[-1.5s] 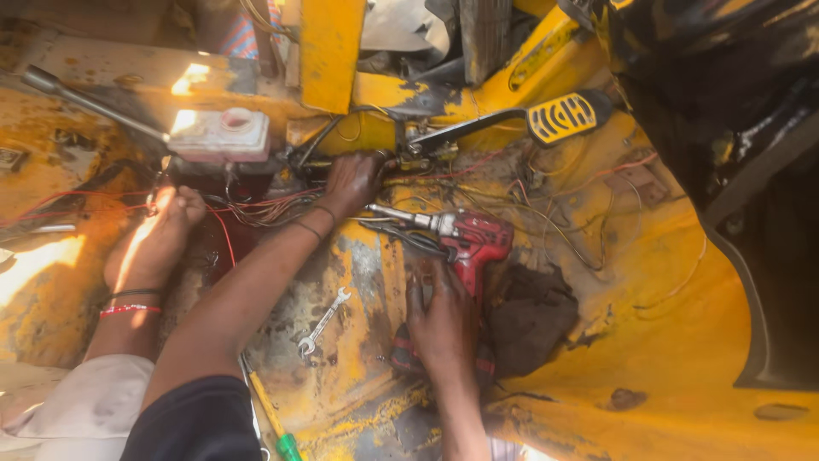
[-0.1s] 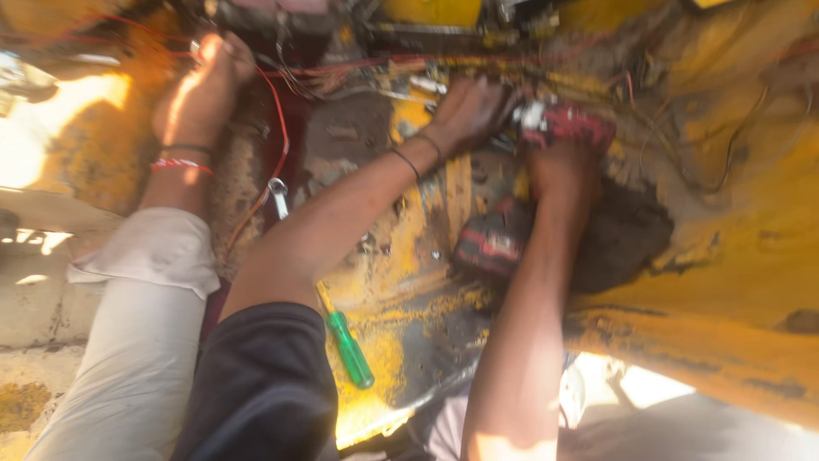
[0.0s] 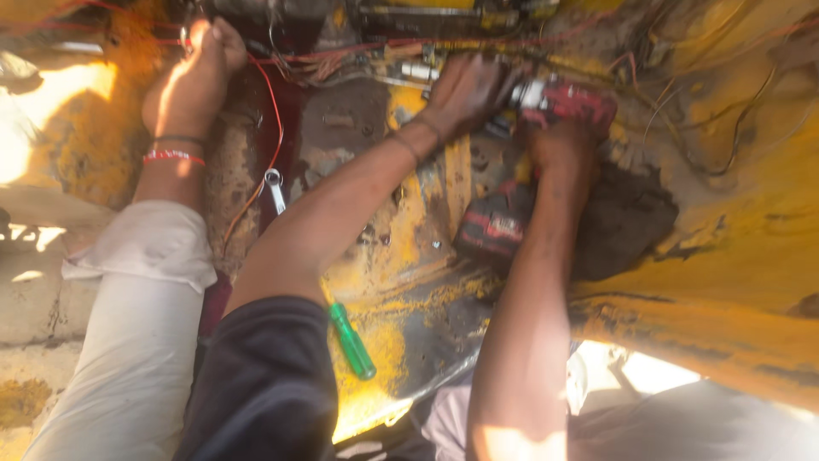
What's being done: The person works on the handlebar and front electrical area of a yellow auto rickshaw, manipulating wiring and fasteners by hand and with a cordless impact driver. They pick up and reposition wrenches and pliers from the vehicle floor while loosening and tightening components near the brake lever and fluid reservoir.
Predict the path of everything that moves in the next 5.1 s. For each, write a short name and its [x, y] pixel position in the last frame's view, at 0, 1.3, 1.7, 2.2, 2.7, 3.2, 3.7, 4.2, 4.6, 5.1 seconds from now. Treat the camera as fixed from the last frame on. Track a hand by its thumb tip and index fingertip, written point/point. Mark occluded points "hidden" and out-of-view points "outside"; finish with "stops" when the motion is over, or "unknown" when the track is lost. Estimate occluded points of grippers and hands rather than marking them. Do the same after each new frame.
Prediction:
red cordless impact driver: [553, 138] [502, 96] [533, 128] [535, 172] stops
right hand: [521, 127]/[564, 134] [473, 83]/[537, 78] [499, 104]/[581, 114] [503, 159]/[565, 165] outside/[382, 12] outside/[345, 4] [350, 6]/[352, 21] [365, 10]/outside [366, 11]/[358, 3] [368, 2]/[358, 7]

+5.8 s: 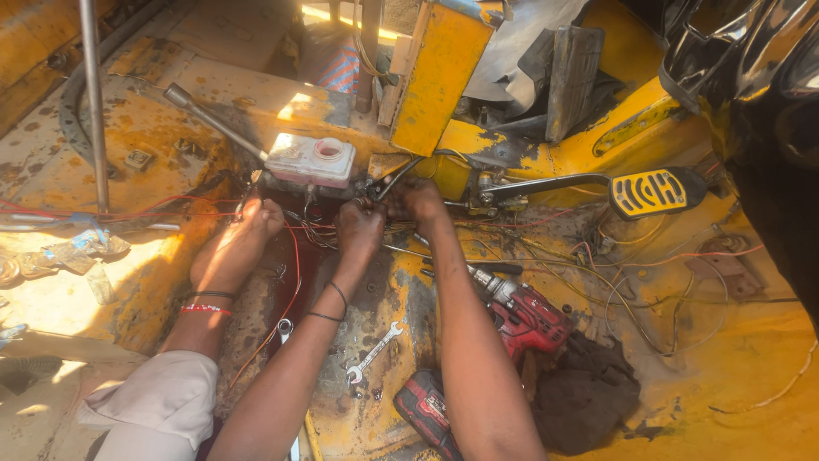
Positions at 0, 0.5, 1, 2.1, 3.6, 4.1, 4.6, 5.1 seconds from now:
black sleeved cable with yellow wire: [397, 175] [397, 175] [397, 175] [397, 175] [420, 166] [418, 181] [415, 195] [398, 264]
left hand: [383, 201]/[379, 207] [367, 189]/[380, 209] [367, 192]/[380, 209] [372, 194]/[379, 211] [366, 186]/[372, 183] [370, 184]/[383, 181] [373, 179]/[391, 175] [377, 184]/[388, 184]
right hand: [382, 181]/[376, 180] [383, 181]/[376, 184] [381, 174]/[376, 175] [386, 185]/[380, 179] [392, 158]/[383, 174] [399, 167]/[391, 178] [426, 172]/[416, 187] [386, 280]/[379, 275]

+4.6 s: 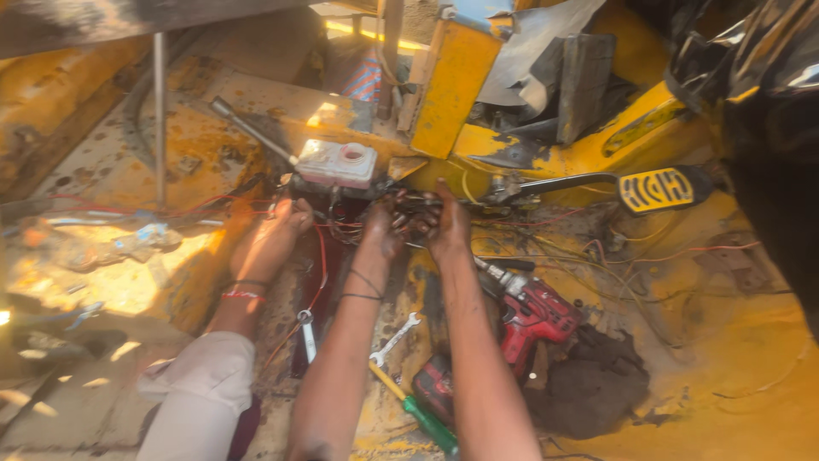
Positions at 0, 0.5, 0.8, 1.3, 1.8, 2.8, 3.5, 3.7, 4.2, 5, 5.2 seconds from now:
red cordless impact driver: [525, 329] [525, 329] [525, 329] [525, 329] [525, 329] [525, 329] [525, 329] [525, 329] [530, 327] [529, 242] [526, 242]
black sleeved cable with yellow wire: [433, 196] [415, 263] [398, 275] stops
left hand: [392, 182]/[409, 177] [396, 186]/[406, 186] [402, 194]/[409, 192] [397, 207]/[401, 208] [405, 207]/[411, 208] [418, 199]/[422, 200] [409, 222]/[419, 230] [417, 219]/[424, 231] [422, 232]/[416, 215] [487, 214]/[496, 194] [483, 212]/[488, 194]
right hand: [442, 174]/[433, 188] [405, 274]/[399, 269] [467, 153]/[458, 157] [376, 183]/[382, 186] [383, 181]/[386, 184] [407, 167]/[404, 179] [435, 208]/[435, 215] [439, 244]/[442, 251] [504, 303]/[525, 299] [510, 252]/[529, 240] [504, 249]/[526, 235]

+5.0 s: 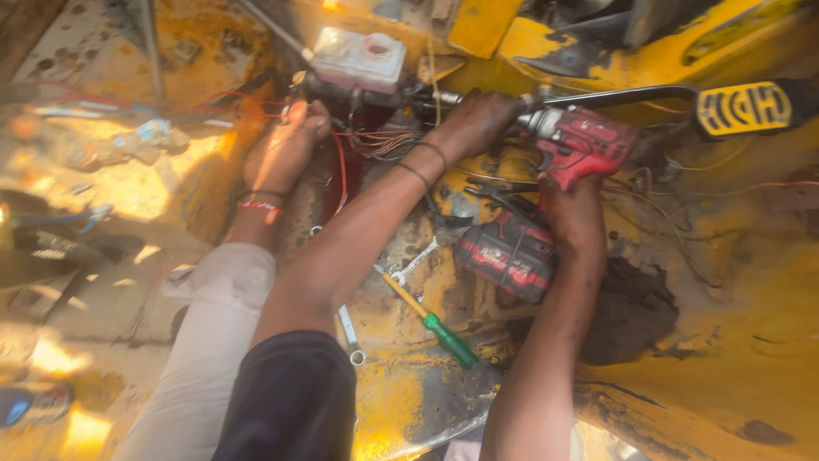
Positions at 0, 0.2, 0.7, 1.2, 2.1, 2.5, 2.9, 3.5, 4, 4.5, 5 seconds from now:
red cordless impact driver: [569, 166] [566, 166] [561, 146] [558, 144] [594, 220] [584, 232] stops
left hand: [521, 132]/[534, 109] [517, 130]/[525, 108] [492, 109]/[499, 94] [494, 97]/[507, 77] [572, 176]/[582, 154] [519, 195]/[523, 172] [367, 138]/[366, 140] [320, 120]/[310, 113] [300, 109]/[298, 114] [298, 106]/[300, 118] [295, 116]/[302, 110]
right hand: [542, 177]/[564, 165] [536, 173]/[562, 159] [523, 147]/[568, 156] [525, 147]/[572, 156] [573, 139]/[609, 151] [440, 25]/[480, 1] [354, 80]/[345, 30] [350, 64]/[356, 34] [350, 67]/[352, 40] [347, 78]/[350, 36] [346, 73]/[348, 42]

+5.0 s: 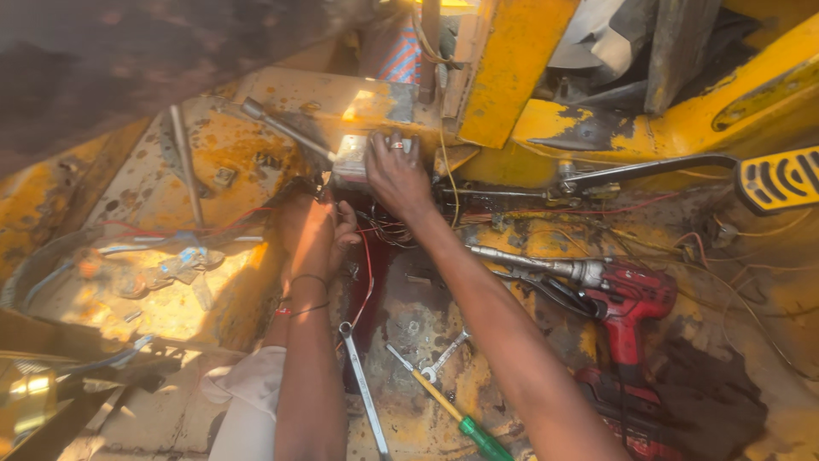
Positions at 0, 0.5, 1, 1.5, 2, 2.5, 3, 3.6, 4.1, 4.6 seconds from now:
left hand: [329, 203]/[336, 195] [327, 209]/[332, 191] [325, 197]/[329, 207] [329, 193]/[337, 186] [321, 159]/[312, 143] [320, 188]/[307, 172] [341, 185]/[338, 178] [436, 210]/[425, 191] [426, 217]/[417, 200] [424, 215]/[415, 200]
right hand: [372, 163]/[372, 136] [356, 162]/[359, 129] [348, 168]/[357, 136] [516, 117]/[523, 107] [471, 197]/[465, 184] [457, 186]/[463, 188] [457, 180]/[468, 184] [457, 179]/[464, 175] [434, 171]/[430, 189] [495, 193]/[479, 173]

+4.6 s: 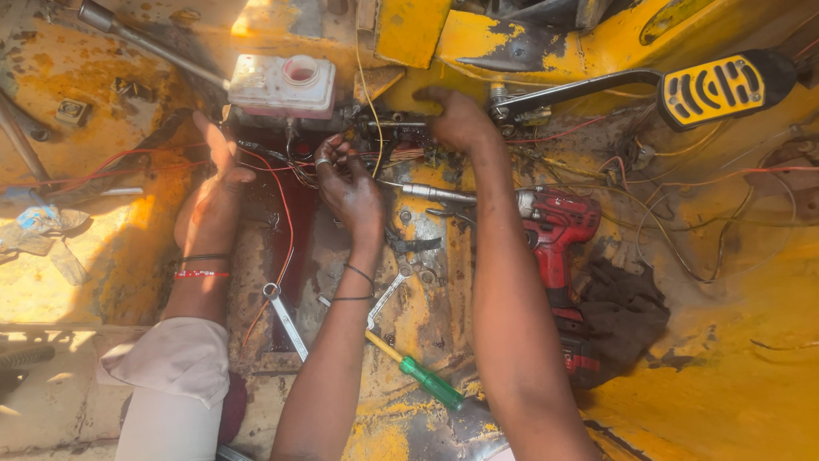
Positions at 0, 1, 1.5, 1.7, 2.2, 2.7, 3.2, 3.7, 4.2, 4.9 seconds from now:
long steel socket wrench: [155, 46] [143, 34] [137, 27] [134, 25] [450, 218] [454, 195] stops
left hand: [352, 154]/[340, 137] [153, 6]/outside unknown
right hand: [428, 126]/[410, 104] [431, 110]/[427, 119] [428, 107]/[425, 118] [431, 107]/[430, 117] [450, 86]/[455, 102] [276, 96]/[297, 72] [267, 80]/[252, 49] [275, 89]/[260, 58] [276, 93]/[274, 74] [276, 90]/[247, 53]

